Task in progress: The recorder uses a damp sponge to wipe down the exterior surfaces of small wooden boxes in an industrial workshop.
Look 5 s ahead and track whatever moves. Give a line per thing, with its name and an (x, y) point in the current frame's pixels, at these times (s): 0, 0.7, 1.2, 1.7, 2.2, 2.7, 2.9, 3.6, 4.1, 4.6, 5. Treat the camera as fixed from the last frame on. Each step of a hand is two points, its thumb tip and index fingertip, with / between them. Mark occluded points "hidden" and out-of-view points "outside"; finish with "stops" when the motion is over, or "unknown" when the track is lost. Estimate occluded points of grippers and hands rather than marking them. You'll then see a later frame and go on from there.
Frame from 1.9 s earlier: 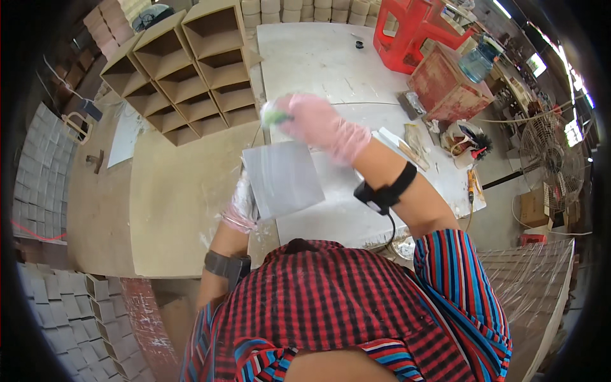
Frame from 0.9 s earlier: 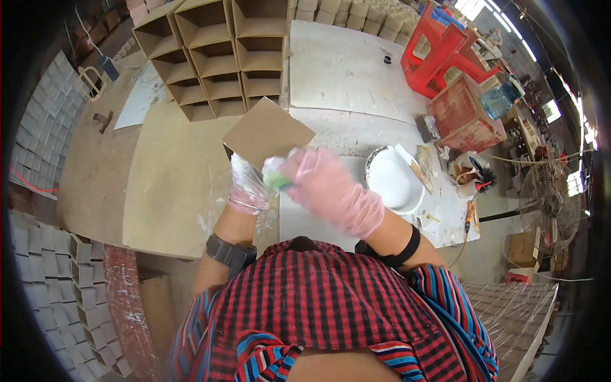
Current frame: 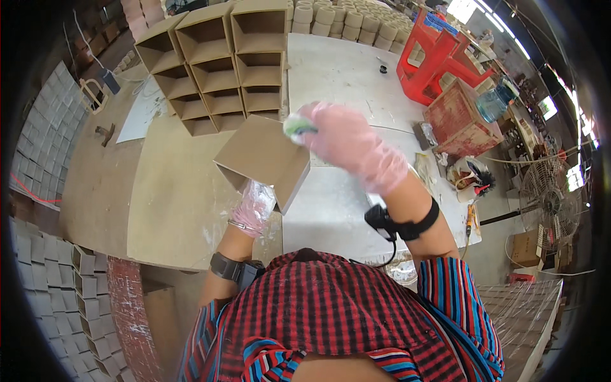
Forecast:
small open wooden box: (264, 161) (267, 176) (287, 178) (277, 171) (272, 176) (284, 183) (282, 179) (272, 174) (294, 187) (295, 188) (280, 178)
green sponge: (299, 129) (268, 132) (277, 129) (260, 201) (282, 207) (305, 153) (315, 124) (295, 181) (279, 172) (264, 138) (275, 195)
left hand: (260, 150)/(277, 141) (257, 156)/(277, 145) (271, 157)/(288, 149) (274, 170)/(284, 154) (272, 163)/(286, 152) (259, 162)/(278, 157) (264, 161)/(281, 156) (267, 164)/(274, 152) (286, 163)/(300, 156) (276, 167)/(293, 163) (292, 177)/(293, 160)
right hand: (304, 135)/(303, 124) (269, 155)/(269, 148) (282, 145)/(282, 132) (272, 198)/(255, 184) (293, 198)/(282, 191) (309, 168)/(302, 154) (315, 136)/(309, 122) (305, 185)/(289, 169) (287, 183)/(273, 168) (270, 147)/(265, 134) (292, 194)/(290, 191)

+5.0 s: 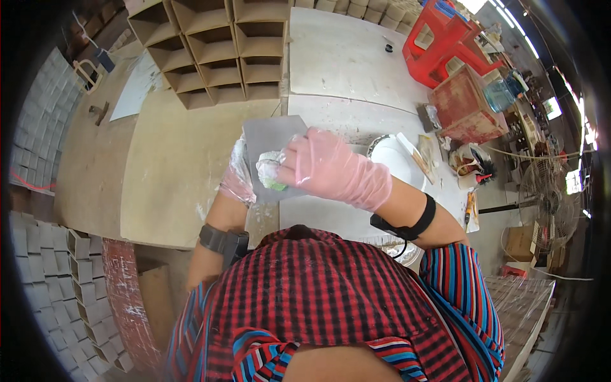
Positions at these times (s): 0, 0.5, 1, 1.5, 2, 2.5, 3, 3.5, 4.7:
small open wooden box: (277, 153) (279, 154) (279, 164) (276, 155) (285, 165) (283, 177) (272, 166) (261, 149) hidden
green sponge: (272, 171) (270, 168) (256, 160) (278, 162) (275, 144) (265, 105) (337, 114) (321, 116) (247, 168)
left hand: (290, 152)/(292, 134) (273, 134)/(287, 124) (253, 132)/(269, 132) (258, 127)/(281, 122) (267, 140)/(289, 135) (265, 156)/(281, 151) (247, 156)/(268, 147) (249, 127)/(267, 116) unknown
right hand: (291, 171)/(289, 167) (289, 167)/(282, 163) (276, 156)/(266, 149) (298, 169)/(289, 164) (288, 150)/(271, 133) (271, 115)/(262, 97) (337, 95)/(328, 90) (313, 111)/(315, 100) (251, 178)/(244, 160)

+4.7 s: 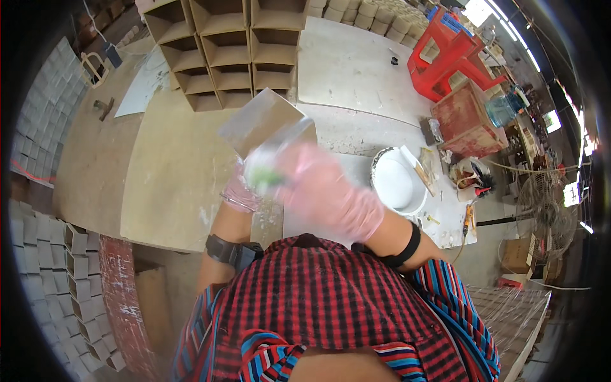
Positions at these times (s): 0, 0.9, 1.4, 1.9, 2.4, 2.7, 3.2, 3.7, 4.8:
small open wooden box: hidden hidden (281, 152) (297, 168) (297, 171) (291, 172) (285, 174) (294, 172) (291, 178)
green sponge: (264, 173) (268, 175) (357, 134) (283, 157) (299, 127) (305, 156) (312, 167) (285, 183) (281, 137)
right hand: (268, 182)/(261, 165) (273, 181)/(269, 164) (355, 136)/(356, 123) (298, 165)/(283, 146) (299, 139)/(298, 126) (310, 166)/(305, 150) (319, 175)/(311, 160) (294, 179)/(289, 164) (289, 147)/(282, 128)

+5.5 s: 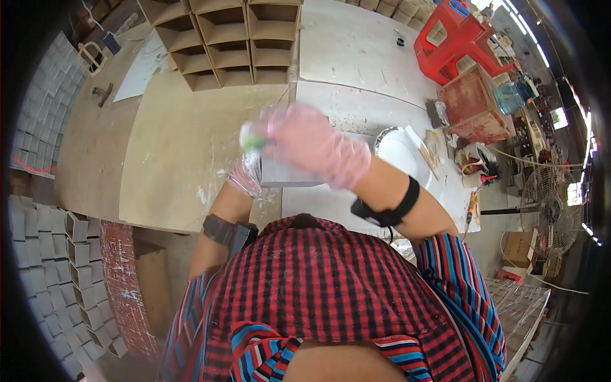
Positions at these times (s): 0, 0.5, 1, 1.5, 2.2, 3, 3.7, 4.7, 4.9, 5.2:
small open wooden box: (290, 156) (278, 133) (289, 140) (285, 144) (288, 147) (300, 152) (293, 142) (300, 148) (305, 145) (308, 150)
green sponge: (253, 138) (287, 126) (289, 144) (299, 134) (307, 105) (303, 106) (343, 107) (348, 100) (324, 118) (310, 115)
left hand: (280, 129)/(290, 120) (275, 110)/(293, 105) (275, 117)/(292, 111) (271, 120)/(290, 115) (294, 133)/(303, 122) (284, 123)/(303, 120) (270, 132)/(287, 124) (272, 128)/(295, 128) (278, 129)/(298, 127) (287, 129)/(309, 131)
right hand: (264, 152)/(253, 135) (292, 137)/(284, 119) (293, 152)/(285, 132) (300, 140)/(288, 123) (327, 115)/(318, 102) (299, 117)/(292, 96) (344, 90)/(342, 85) (344, 94)/(346, 80) (324, 123)/(322, 105) (313, 120)/(308, 104)

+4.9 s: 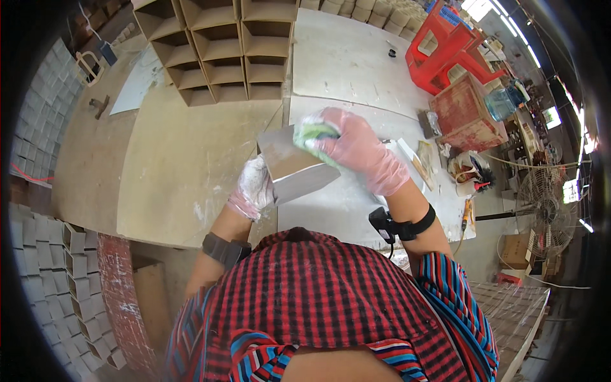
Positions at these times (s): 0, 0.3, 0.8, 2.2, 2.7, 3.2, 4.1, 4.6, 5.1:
small open wooden box: (296, 162) (299, 168) (292, 164) (283, 164) (294, 170) (290, 164) (286, 161) (297, 168) (297, 166)
green sponge: (313, 137) (299, 134) (272, 186) (314, 184) (287, 147) (285, 173) (298, 167) (280, 145) (269, 130)
left hand: (269, 148)/(288, 145) (277, 147)/(300, 148) (285, 179)/(298, 164) (262, 146)/(282, 143) (293, 177)/(300, 147) (292, 166)/(298, 146) (273, 144)/(290, 138) (293, 145)/(305, 133) (283, 143)/(297, 138)
right hand: (313, 142)/(310, 123) (302, 139)/(297, 122) (282, 194)/(269, 175) (323, 189)/(317, 177) (291, 160)/(286, 141) (292, 178)/(291, 165) (306, 177)/(301, 161) (289, 156)/(283, 136) (275, 145)/(268, 125)

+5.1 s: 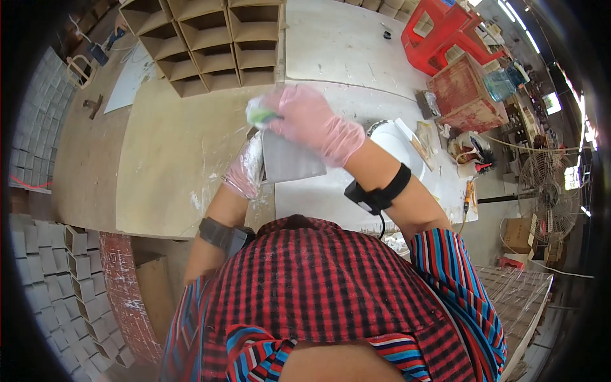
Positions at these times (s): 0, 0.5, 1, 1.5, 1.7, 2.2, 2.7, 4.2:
small open wooden box: (292, 149) (278, 149) (277, 145) (279, 144) (285, 157) (284, 165) (277, 168) (132, 304)
green sponge: (261, 113) (272, 118) (276, 118) (272, 162) (277, 84) (282, 78) (282, 86) (243, 203)
left hand: (277, 125)/(292, 120) (268, 122)/(282, 115) (300, 141)/(303, 118) (267, 124)/(291, 116) (265, 131)/(284, 131) (266, 139)/(287, 140) (250, 144)/(273, 143) (117, 313)/(115, 294)
right hand: (268, 128)/(260, 107) (277, 124)/(276, 108) (281, 127)/(278, 109) (281, 168)/(267, 149) (276, 96)/(274, 79) (277, 92)/(273, 74) (279, 99)/(280, 82) (233, 193)/(232, 180)

